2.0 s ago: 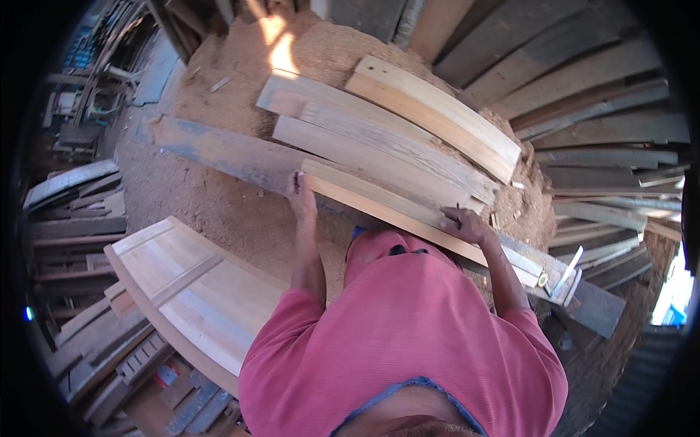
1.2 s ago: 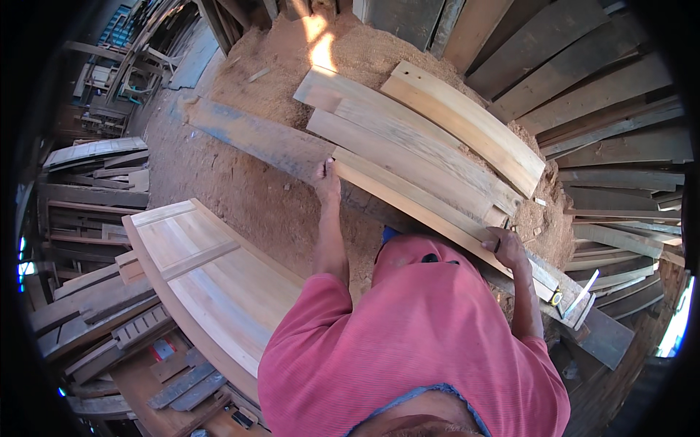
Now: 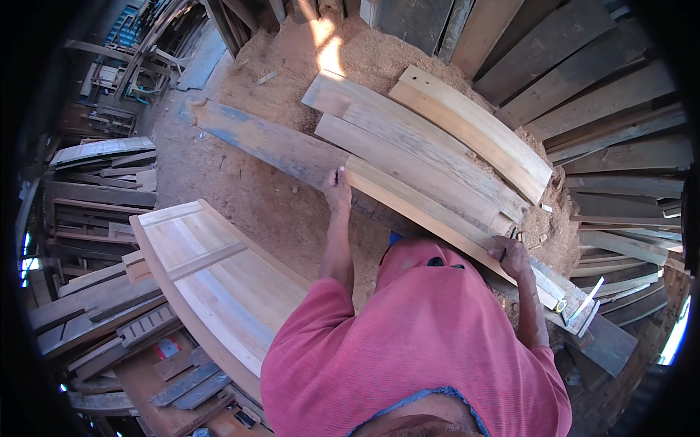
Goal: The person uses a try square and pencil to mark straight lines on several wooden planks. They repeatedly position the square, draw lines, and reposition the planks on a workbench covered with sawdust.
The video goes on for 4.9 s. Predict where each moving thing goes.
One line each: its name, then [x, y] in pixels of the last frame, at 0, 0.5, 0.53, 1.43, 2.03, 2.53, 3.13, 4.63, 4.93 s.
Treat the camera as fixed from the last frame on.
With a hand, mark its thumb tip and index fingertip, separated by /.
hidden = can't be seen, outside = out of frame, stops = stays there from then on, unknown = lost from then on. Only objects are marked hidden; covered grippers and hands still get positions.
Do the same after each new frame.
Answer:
metal try square with black handle: [584, 303] [584, 303] [584, 303] [584, 303] [584, 303] [571, 310] [599, 276] [440, 174] [436, 171]
dark pencil: hidden hidden hidden [506, 248] [557, 322] hidden hidden hidden hidden
long narrow pale plank with dark knots: [431, 223] [431, 219] [432, 219] [468, 241] [501, 260] [511, 264] [462, 240] [414, 204] [428, 214]
long narrow pale plank: [437, 212] [438, 208] [439, 208] [475, 230] [511, 253] [523, 253] [470, 228] [419, 192] [432, 202]
left hand: [340, 167]/[345, 174] [338, 163]/[346, 167] [338, 164]/[346, 167] [424, 191]/[424, 161] [474, 261]/[504, 259] [464, 262]/[496, 261] [489, 270]/[515, 254] [363, 186]/[358, 175] [364, 201]/[374, 205]
right hand: [490, 252]/[495, 237] [491, 249]/[496, 235] [491, 250]/[496, 235] [492, 249]/[506, 233] [557, 316]/[553, 323] [554, 312]/[545, 326] [589, 273]/[586, 273] [437, 195]/[445, 199] [430, 192]/[440, 200]

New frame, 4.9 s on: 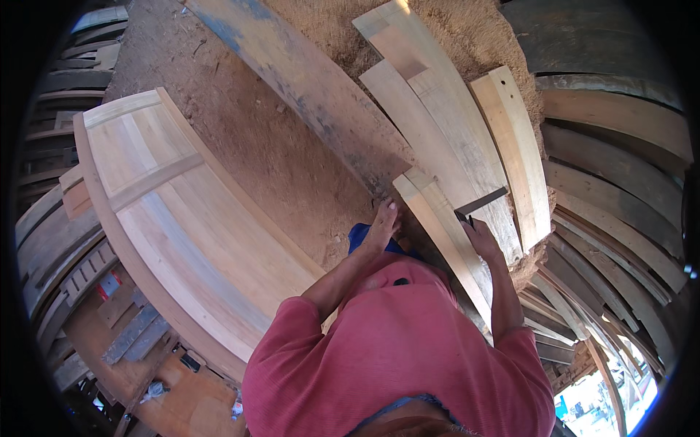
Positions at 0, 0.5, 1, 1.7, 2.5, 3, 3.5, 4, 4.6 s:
metal try square with black handle: [476, 204] [465, 180] [465, 181] [470, 181] [500, 150] [461, 216] [418, 227] [412, 225] [412, 225]
long narrow pale plank with dark knots: [446, 240] [446, 239] [443, 237] [452, 249] [452, 249] [455, 248] [468, 276] stops
long narrow pale plank: [458, 234] [458, 234] [458, 234] [460, 238] [463, 239] [466, 240] [482, 271] stops
left hand: [392, 203]/[391, 198] [409, 212]/[424, 206] [396, 200]/[392, 186] [417, 196]/[408, 180] [413, 178]/[408, 178] [408, 182]/[403, 181] [477, 252]/[474, 216] [475, 237]/[467, 203] [473, 237]/[465, 204]
right hand: [460, 222]/[463, 230] [446, 203]/[446, 213] [447, 201]/[454, 210] [448, 198]/[459, 201] [535, 189]/[530, 188] [500, 213]/[497, 213] [456, 206]/[459, 209] stops

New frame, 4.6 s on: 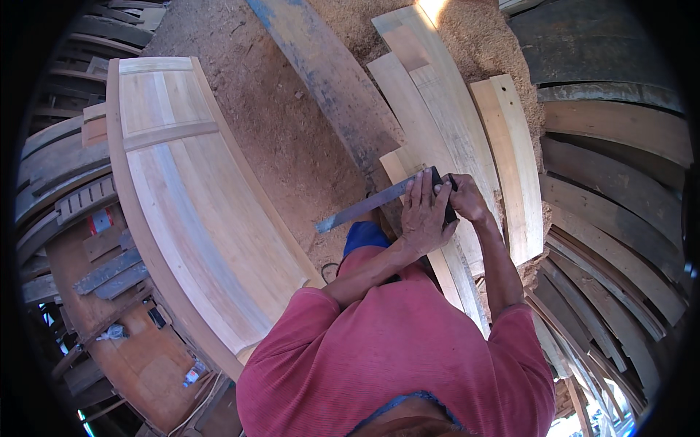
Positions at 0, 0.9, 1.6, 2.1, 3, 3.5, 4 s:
metal try square with black handle: [388, 193] [468, 225] [498, 376] [487, 364] [501, 349] [483, 267] [467, 274]
long narrow pale plank with dark knots: [440, 260] [435, 243] [431, 261] [428, 259] [431, 251] [425, 238] [429, 240]
long narrow pale plank: [455, 256] [447, 239] [445, 257] [441, 254] [443, 247] [438, 234] [442, 237]
left hand: [452, 221]/[445, 180] [389, 145]/[384, 137] [372, 111]/[369, 116] [370, 107]/[365, 109] [372, 105]/[367, 103] [373, 106]/[367, 109] [377, 128]/[373, 129]
right hand: [437, 187]/[438, 193] [509, 252]/[496, 249] [491, 363]/[487, 361] [475, 356]/[470, 358] [491, 340]/[487, 343] [472, 281]/[471, 277] [460, 281]/[464, 286]

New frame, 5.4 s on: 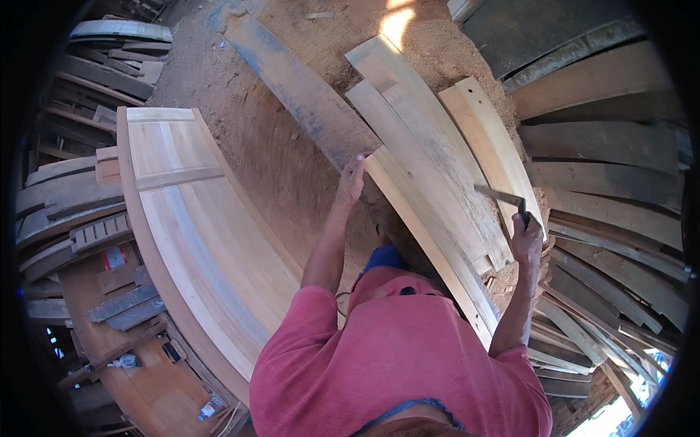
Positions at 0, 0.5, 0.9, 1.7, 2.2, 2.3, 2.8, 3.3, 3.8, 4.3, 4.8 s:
metal try square with black handle: [506, 198] [447, 121] [443, 117] [413, 103] [365, 120] [365, 119] [364, 118] [373, 117] [399, 111] [376, 201] [374, 199]
dark pencil: hidden hidden [446, 157] [433, 127] [426, 110] [425, 109] [425, 112] hidden hidden hidden hidden
long narrow pale plank with dark knots: [429, 235] [417, 222] [411, 213] [409, 214] [412, 217] [411, 216] [411, 217] [415, 221] [424, 236] stops
long narrow pale plank: [440, 227] [427, 215] [421, 204] [420, 205] [423, 208] [422, 207] [422, 208] [426, 212] [435, 229] stops
left hand: [363, 156]/[369, 157] [382, 175]/[378, 160] [384, 183]/[374, 162] [387, 188]/[376, 164] [387, 185]/[382, 164] [386, 185]/[382, 164] [386, 186]/[382, 164] [384, 185]/[379, 165] [405, 210]/[404, 187] [437, 209]/[423, 169] [441, 212]/[421, 172]
right hand: [516, 215]/[519, 220] [479, 145]/[473, 147] [447, 130]/[443, 130] [411, 139]/[414, 133] [398, 146]/[401, 144] [398, 144]/[398, 142] [395, 145]/[396, 144] [394, 147]/[400, 146] [440, 126]/[434, 119] [426, 182]/[425, 182] [421, 183]/[420, 184]

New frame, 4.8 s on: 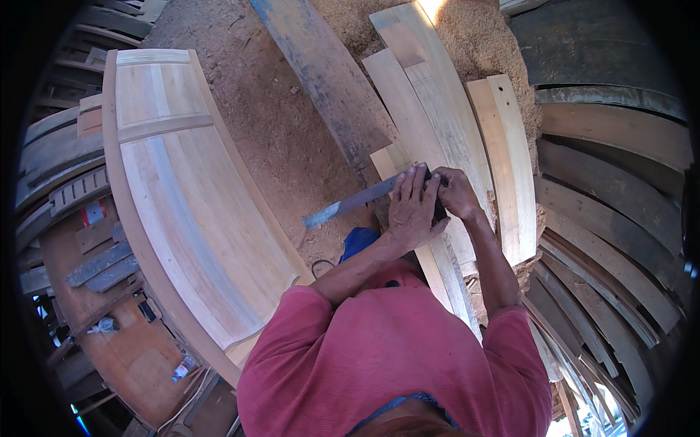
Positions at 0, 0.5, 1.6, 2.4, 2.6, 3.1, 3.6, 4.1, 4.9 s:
dark pencil: hidden hidden [447, 179] [418, 162] [414, 161] [411, 159] [401, 163] [436, 170] [438, 175]
left hand: [445, 220]/[435, 175] [445, 215]/[433, 171] [446, 222]/[436, 182] [444, 214]/[445, 185] [444, 213]/[445, 185] [444, 215]/[443, 183] [442, 218]/[443, 189] [445, 218]/[444, 191] [445, 222]/[445, 194]
right hand: [431, 183]/[428, 182] [430, 179]/[428, 178] [444, 174]/[440, 173] [423, 164]/[420, 157] [416, 162]/[413, 155] [409, 162]/[408, 158] [398, 165]/[396, 160] [435, 174]/[433, 172] [433, 183]/[428, 182]

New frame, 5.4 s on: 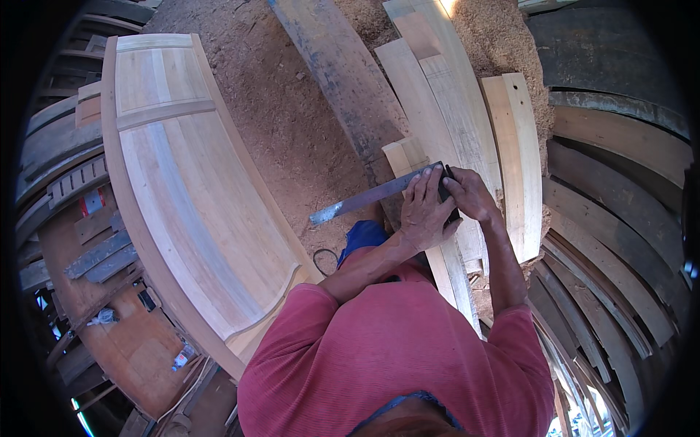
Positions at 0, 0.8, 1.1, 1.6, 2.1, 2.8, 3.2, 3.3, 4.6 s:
metal try square with black handle: [387, 189] [387, 189] [386, 189] [385, 189] [387, 188] [400, 177] [533, 241] [514, 263] [536, 266]
dark pencil: [450, 174] [426, 167] [436, 161] [416, 169] [459, 156] [519, 237] [535, 264] hidden hidden
long narrow pale plank: [452, 255] [452, 255] [452, 255] [452, 255] [452, 255] [452, 255] [445, 250] [449, 249] [506, 234]
right hand: [445, 181]/[441, 179] [432, 169]/[427, 166] [433, 163]/[430, 159] [416, 172]/[413, 168] [460, 155]/[455, 150] [453, 187]/[451, 183] [519, 251]/[513, 253] [494, 264]/[493, 269] [504, 288]/[516, 291]

